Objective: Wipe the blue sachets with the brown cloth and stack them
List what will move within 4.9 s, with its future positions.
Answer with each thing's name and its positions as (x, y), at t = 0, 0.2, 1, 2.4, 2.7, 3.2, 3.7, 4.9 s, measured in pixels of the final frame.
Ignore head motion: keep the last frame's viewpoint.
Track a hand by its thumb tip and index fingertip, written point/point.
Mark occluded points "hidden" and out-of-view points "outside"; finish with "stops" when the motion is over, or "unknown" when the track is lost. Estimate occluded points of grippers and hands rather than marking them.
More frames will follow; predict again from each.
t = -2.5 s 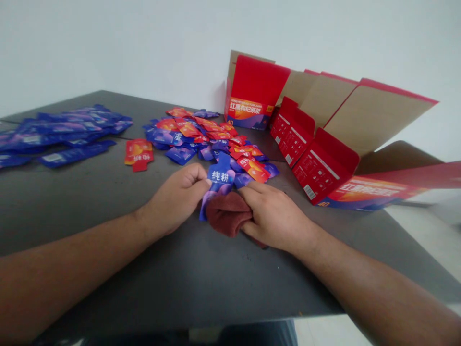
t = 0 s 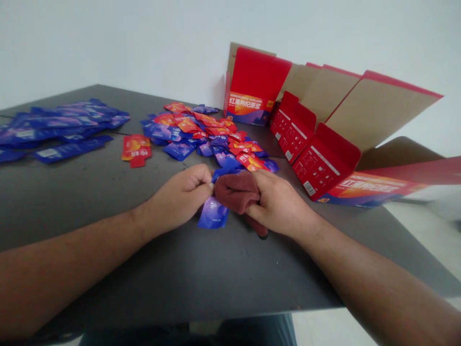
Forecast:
brown cloth: (238, 193) (221, 224) (221, 225) (241, 187) (232, 204) (227, 210) (239, 190) (236, 196)
blue sachet: (215, 206) (219, 191) (216, 190) (216, 207) (208, 214) (220, 184) (214, 206) (212, 212)
right hand: (246, 204)/(244, 196) (238, 220)/(236, 212) (236, 221)/(233, 211) (248, 195)/(243, 183) (244, 206)/(240, 196) (239, 215)/(237, 205) (247, 200)/(242, 189) (246, 201)/(241, 191)

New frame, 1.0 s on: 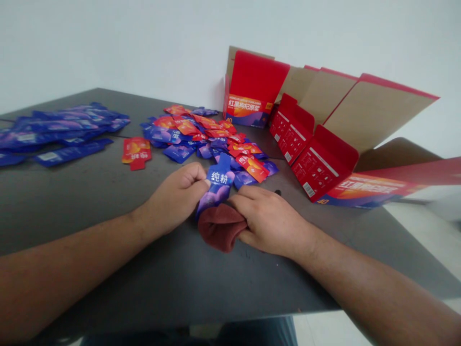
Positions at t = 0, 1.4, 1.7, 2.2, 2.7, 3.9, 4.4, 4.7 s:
brown cloth: (221, 227) (240, 189) (231, 206) (226, 212) (239, 192) (236, 198) (244, 182) (229, 208)
blue sachet: (215, 192) (216, 209) (208, 216) (220, 186) (213, 208) (212, 214) (217, 207) (205, 217)
left hand: (208, 182)/(202, 190) (215, 192)/(209, 199) (212, 189)/(207, 196) (212, 184)/(205, 192) (212, 187)/(205, 194) (214, 190)/(208, 197) (215, 190)/(210, 197) (212, 187)/(206, 195)
right hand: (235, 223)/(233, 213) (248, 197)/(242, 185) (244, 208)/(240, 198) (238, 217)/(237, 207) (247, 202)/(242, 191) (246, 203)/(241, 192) (249, 194)/(240, 181) (242, 216)/(238, 207)

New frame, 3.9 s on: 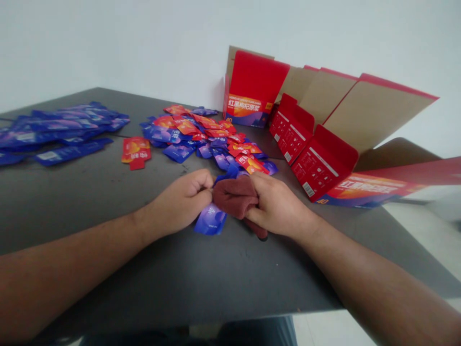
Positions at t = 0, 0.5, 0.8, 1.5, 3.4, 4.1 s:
brown cloth: (236, 197) (244, 181) (229, 208) (252, 173) (245, 184) (247, 182)
blue sachet: (212, 213) (217, 207) (205, 217) (214, 193) outside outside
left hand: (214, 190)/(208, 196) (215, 189)/(210, 196) (212, 187)/(206, 194) (207, 179)/(202, 185) outside (153, 153)/(135, 143)
right hand: (246, 202)/(241, 192) (249, 193)/(240, 180) (242, 215)/(238, 206) (252, 179)/(247, 165) (242, 187)/(242, 183) (245, 186)/(234, 178)

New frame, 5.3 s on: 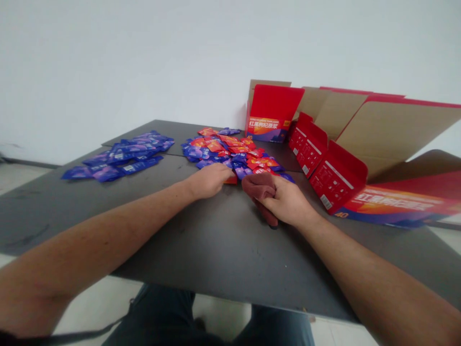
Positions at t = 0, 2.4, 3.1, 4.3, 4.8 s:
brown cloth: (259, 189) (254, 194) (241, 214) (249, 198) (246, 204)
red sachet: (230, 179) (217, 175) stops
right hand: (261, 195)/(249, 183) (263, 200)/(262, 193) (255, 210)/(252, 205) (258, 206)/(256, 201) (257, 209)/(255, 203)

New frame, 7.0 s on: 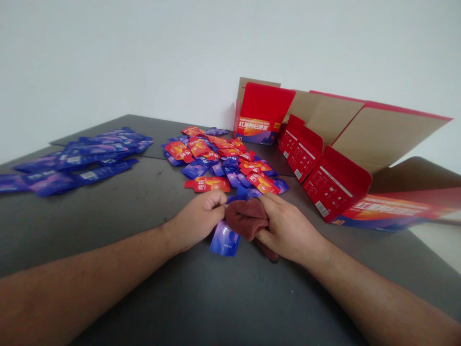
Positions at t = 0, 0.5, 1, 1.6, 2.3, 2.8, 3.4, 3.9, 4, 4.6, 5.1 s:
brown cloth: (246, 218) (240, 232) (246, 219) (243, 228) (246, 220) (251, 209) (246, 220) (252, 208) (250, 212) (252, 209) (249, 214)
blue sachet: (226, 235) (219, 241) (226, 234) (221, 241) (225, 236) (228, 231) (225, 236) (228, 231) (226, 233) stops
right hand: (259, 226)/(257, 219) (257, 231)/(254, 225) (258, 226)/(256, 219) (257, 228)/(255, 222) (260, 224)/(257, 216) (260, 219)/(258, 210) (259, 225)/(255, 216) (261, 219)/(256, 209) stops

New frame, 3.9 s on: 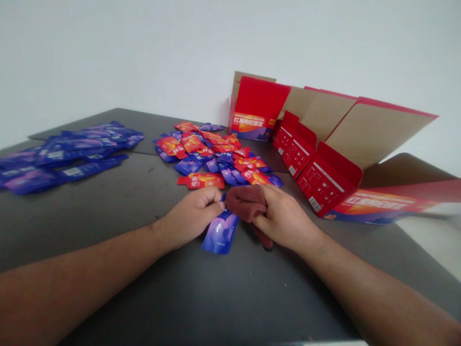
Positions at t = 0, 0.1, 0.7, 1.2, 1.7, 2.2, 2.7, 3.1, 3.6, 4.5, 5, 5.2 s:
brown cloth: (246, 204) (244, 208) (246, 205) (243, 210) (246, 205) (245, 208) (242, 212) (244, 208) (246, 206) (236, 221) (237, 218) (227, 244)
blue sachet: (222, 228) (220, 230) (221, 228) (219, 231) (221, 229) (220, 231) (219, 231) (220, 229) (222, 228) (219, 229) (220, 228) (226, 210)
right hand: (255, 215)/(251, 205) (255, 216)/(250, 207) (253, 215)/(249, 205) (253, 217)/(250, 207) (253, 215)/(248, 204) (254, 217)/(248, 206) (252, 219)/(250, 210) (254, 217)/(250, 208) (253, 216)/(251, 207) (249, 226)/(247, 218) (246, 227)/(245, 218) (242, 239)/(237, 228)

